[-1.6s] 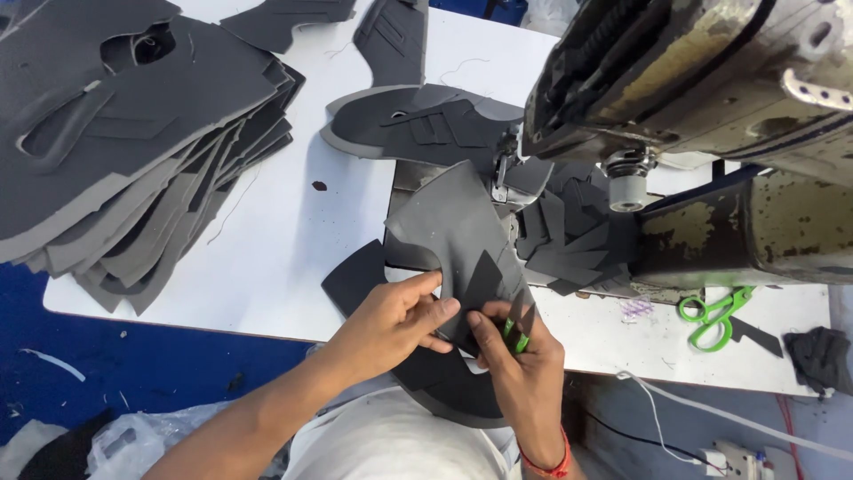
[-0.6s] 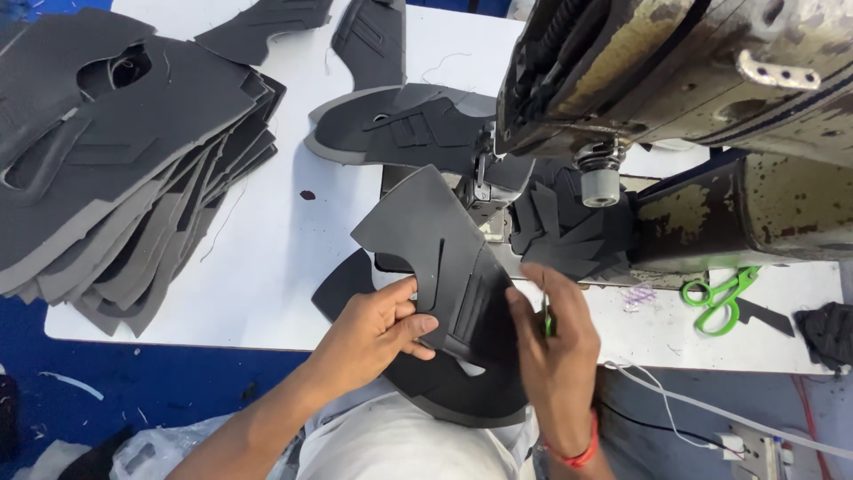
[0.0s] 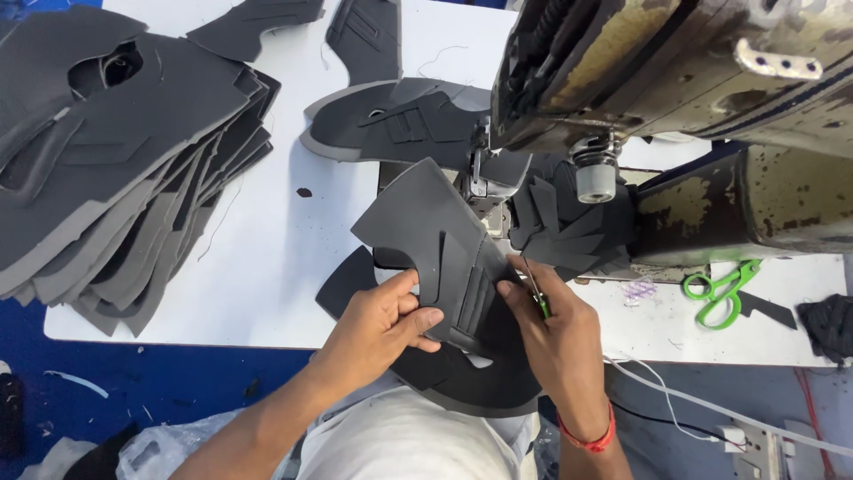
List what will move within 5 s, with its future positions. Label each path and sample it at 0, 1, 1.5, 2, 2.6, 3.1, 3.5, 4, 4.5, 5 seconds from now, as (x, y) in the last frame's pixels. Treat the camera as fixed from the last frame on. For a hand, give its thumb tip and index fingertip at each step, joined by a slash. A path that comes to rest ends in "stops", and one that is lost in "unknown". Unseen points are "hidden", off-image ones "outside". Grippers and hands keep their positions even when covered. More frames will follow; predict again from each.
green-handled thread snips: (536, 293) (530, 214) (541, 186) (568, 195) hidden hidden hidden hidden (518, 245) (467, 244)
dark grey shoe upper: (444, 293) (443, 218) (449, 191) (456, 175) (471, 147) (479, 147) (482, 152) (491, 153) (426, 142) (426, 142)
dark grey shoe upper: (400, 124) (400, 124) (400, 124) (400, 124) (400, 124) (400, 124) (400, 124) (430, 65) (346, 137) (335, 118)
small black fabric strip: (453, 276) (466, 226) (466, 202) (471, 175) (479, 116) (480, 95) (490, 91) hidden hidden hidden
left hand: (438, 311)/(414, 315) (453, 267)/(447, 253) (454, 233)/(449, 229) (459, 202)/(453, 182) (470, 155)/(448, 149) (469, 133)/(447, 131) (466, 126)/(456, 106) (443, 90)/(401, 68) (374, 212)/(375, 116) (314, 124)/(293, 118)
right hand: (503, 289)/(515, 260) (475, 223)/(534, 212) (474, 186)/(527, 155) (522, 198)/(535, 172) (556, 162)/(557, 139) (554, 133)/(572, 100) (554, 147)/(568, 113) (593, 155)/(603, 134) (521, 237)/(495, 244) (428, 246)/(463, 224)

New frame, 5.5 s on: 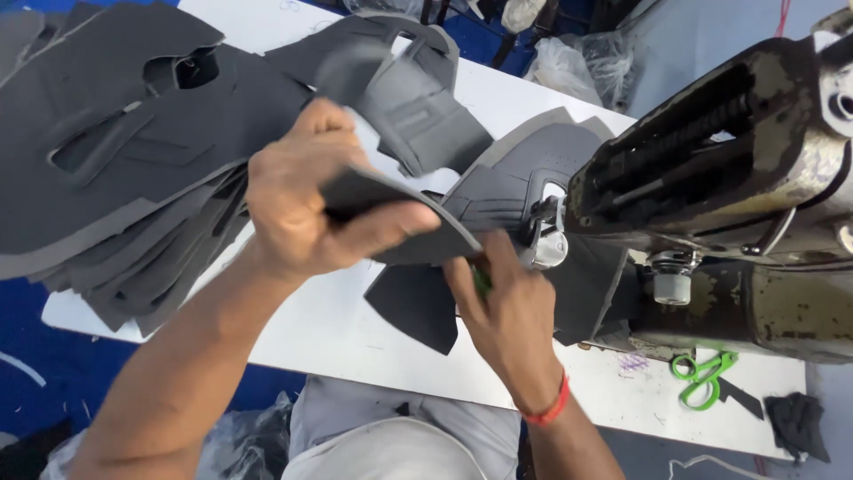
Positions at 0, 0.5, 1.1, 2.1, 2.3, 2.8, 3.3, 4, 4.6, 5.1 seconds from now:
green-handled thread snips: (478, 276) (555, 311) (550, 277) (578, 306) (588, 296) (585, 283) (582, 269) (573, 318) (605, 291) (580, 304)
dark grey shoe upper: (500, 213) (502, 218) (509, 209) (510, 219) (498, 229) (489, 256) (496, 227) (494, 204) (508, 181) (503, 167)
left hand: (432, 195)/(403, 178) (479, 217)/(463, 197) (479, 244)/(483, 227) (493, 198)/(471, 128) (510, 228)/(495, 185) (509, 270)/(490, 236) (511, 227)/(532, 197) (505, 282)/(500, 217) (515, 237)/(521, 189) (523, 203)/(527, 159)
right hand: (446, 264)/(469, 262) (531, 292)/(510, 295) (527, 265)/(511, 274) (544, 293)/(547, 268) (550, 281)/(563, 268) (554, 262)/(562, 246) (544, 264)/(575, 255) (541, 303)/(565, 297) (571, 266)/(589, 258) (592, 273)/(583, 242)

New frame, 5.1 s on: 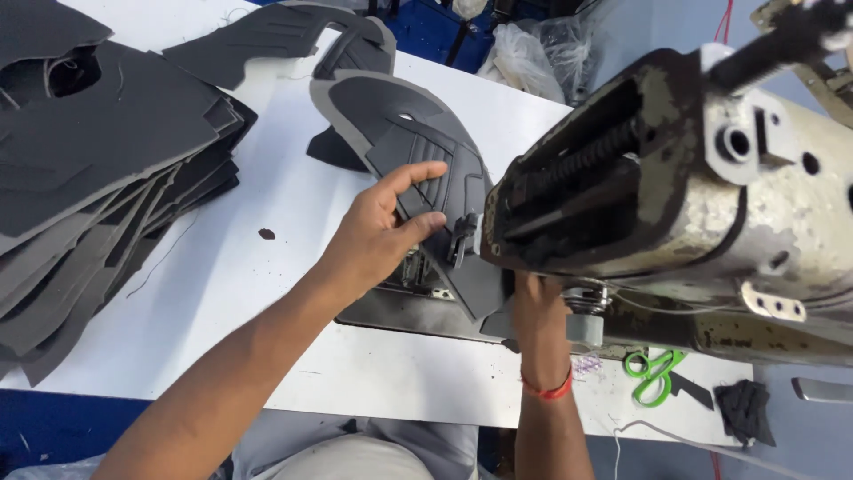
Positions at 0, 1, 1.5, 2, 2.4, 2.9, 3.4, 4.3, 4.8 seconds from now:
green-handled thread snips: (518, 320) (491, 332) (572, 367) (549, 419) (587, 429) (465, 400) (458, 399) (488, 375) (487, 374)
dark grey shoe upper: (426, 180) (381, 189) stops
dark grey shoe upper: (80, 133) (80, 133) outside (231, 283) (396, 360) (383, 367) (378, 364) (393, 364) (401, 368)
small black fabric strip: hidden hidden hidden (543, 348) (554, 379) (414, 360) (410, 352) (411, 352) (423, 361)
left hand: (444, 222)/(449, 173) (45, 108)/(35, 62) (79, 199)/(46, 121) unknown
right hand: (537, 280)/(524, 250) (497, 342)/(499, 323) (541, 353)/(548, 343) (550, 377)/(545, 360) (538, 411)/(546, 402) (420, 401)/(432, 382) (413, 395)/(428, 380) (461, 369)/(470, 346) (444, 371)/(485, 346)

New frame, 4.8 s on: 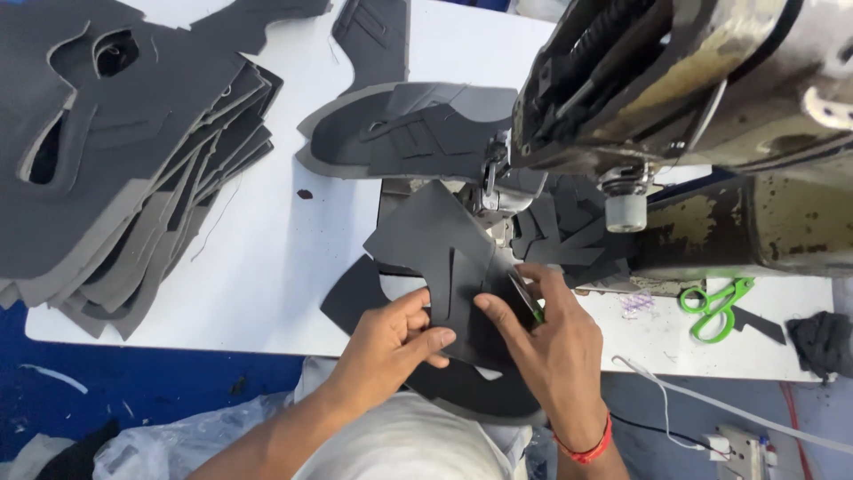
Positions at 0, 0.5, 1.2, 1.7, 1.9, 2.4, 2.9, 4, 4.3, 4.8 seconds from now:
green-handled thread snips: (528, 299) (549, 269) (549, 243) (555, 214) (559, 211) (575, 218) hidden hidden hidden (522, 89)
dark grey shoe upper: (408, 133) (408, 133) (408, 133) (408, 133) (408, 133) (408, 133) (408, 133) (408, 133) outside (416, 33)
dark grey shoe upper: (440, 300) (452, 275) (453, 253) (458, 215) (463, 208) (464, 185) (485, 142) (492, 144) (494, 182) (501, 172)
small black fabric strip: (461, 291) (476, 273) (474, 248) (476, 216) (476, 202) (478, 191) (484, 132) (493, 109) hidden hidden
left hand: (450, 331)/(450, 306) (466, 321)/(457, 319) (465, 293)/(437, 302) (467, 252)/(448, 261) (469, 238)/(453, 248) (469, 227)/(457, 228) (480, 184)/(451, 183) (469, 137)/(457, 143) outside (387, 9)/(384, 4)
right hand: (483, 296)/(524, 273) (491, 267)/(546, 257) (489, 242)/(540, 234) (492, 206)/(540, 197) (517, 221)/(511, 200) (533, 218)/(541, 187) (563, 177)/(535, 155) (555, 183)/(574, 154) (563, 160)/(585, 135) (539, 129)/(557, 107)

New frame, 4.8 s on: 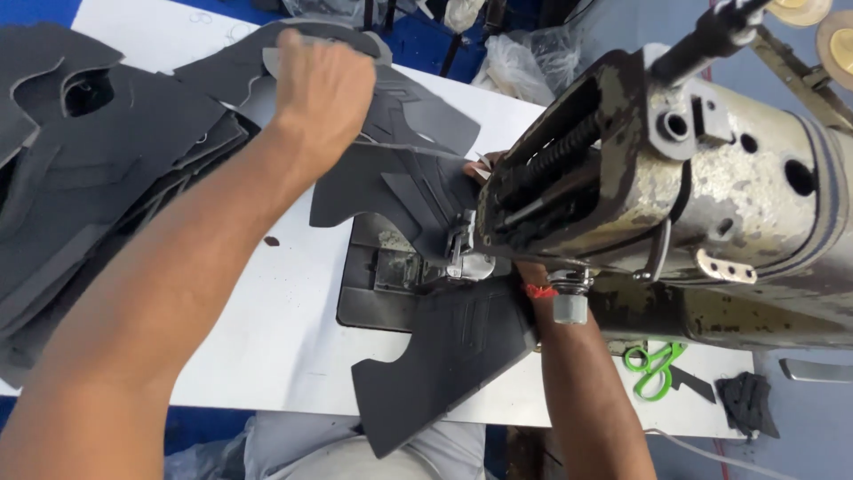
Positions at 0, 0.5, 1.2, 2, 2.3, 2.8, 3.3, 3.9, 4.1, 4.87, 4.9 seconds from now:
green-handled thread snips: (481, 167) (471, 175) (436, 216) (375, 289) (380, 286) (383, 365) (476, 305) (524, 344) (517, 407) (508, 317) (511, 314)
dark grey shoe upper: (386, 107) (372, 100) (141, 99) (72, 162) (82, 143) (176, 40) (296, 76) hidden hidden hidden hidden
dark grey shoe upper: (446, 267) (446, 267) (446, 267) (446, 267) (446, 267) (446, 267) (401, 256) (393, 263) (385, 259) (395, 271) (395, 269)
left hand: (358, 94)/(355, 88) (427, 153)/(395, 155) (381, 136)/(320, 93) (360, 232)/(298, 228) (371, 242)/(305, 230) (375, 154)/(360, 70) (389, 280)/(398, 253) (389, 311)/(398, 278) (404, 314)/(406, 283) (430, 262)/(441, 242) (430, 263)/(441, 244)
right hand: (497, 203)/(512, 185) (464, 180)/(478, 168) (558, 244)/(573, 238) (340, 273)/(383, 268) (346, 279)/(393, 270) (345, 361)/(372, 348) (448, 297)/(434, 308) (495, 318)/(493, 317) (502, 352)/(516, 341) (478, 317)/(488, 282) (478, 313)/(490, 277)

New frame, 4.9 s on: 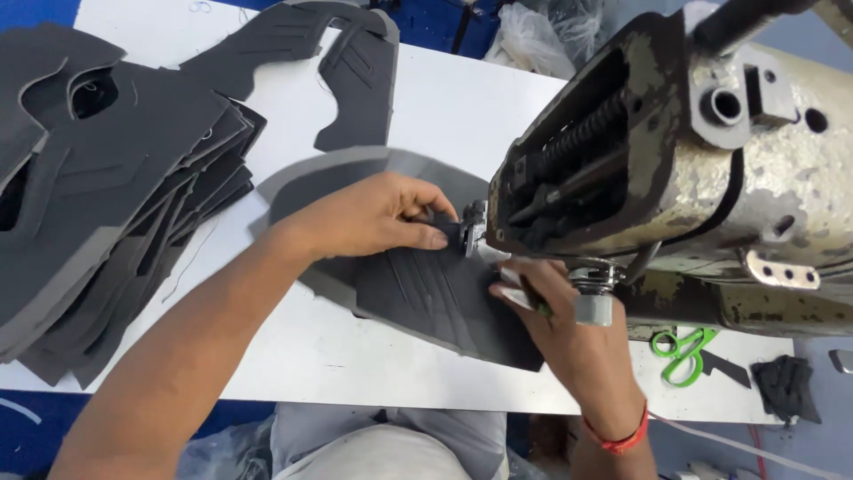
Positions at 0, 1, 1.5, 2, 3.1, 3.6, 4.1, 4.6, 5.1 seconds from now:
green-handled thread snips: (530, 299) (520, 285) (515, 278) (519, 298) (557, 282) (503, 349) (498, 384) (510, 382) (494, 382)
dark grey shoe upper: (407, 253) (401, 293) (409, 243) (422, 224) (425, 193) (431, 174) (427, 197) stops
left hand: (443, 246)/(454, 226) (439, 266)/(450, 238) (448, 226)/(460, 182) (420, 247)/(415, 172) (445, 239)/(450, 185) (450, 201)/(444, 150) (358, 241)/(348, 224) (366, 247)/(366, 244) (357, 245)/(357, 241)
right hand: (495, 297)/(507, 260) (486, 276)/(494, 249) (473, 285)/(500, 255) (480, 291)/(512, 305) (521, 269)/(523, 257) (488, 338)/(482, 329) (483, 371)/(474, 363) (495, 374)/(488, 372) (480, 370)/(475, 363)

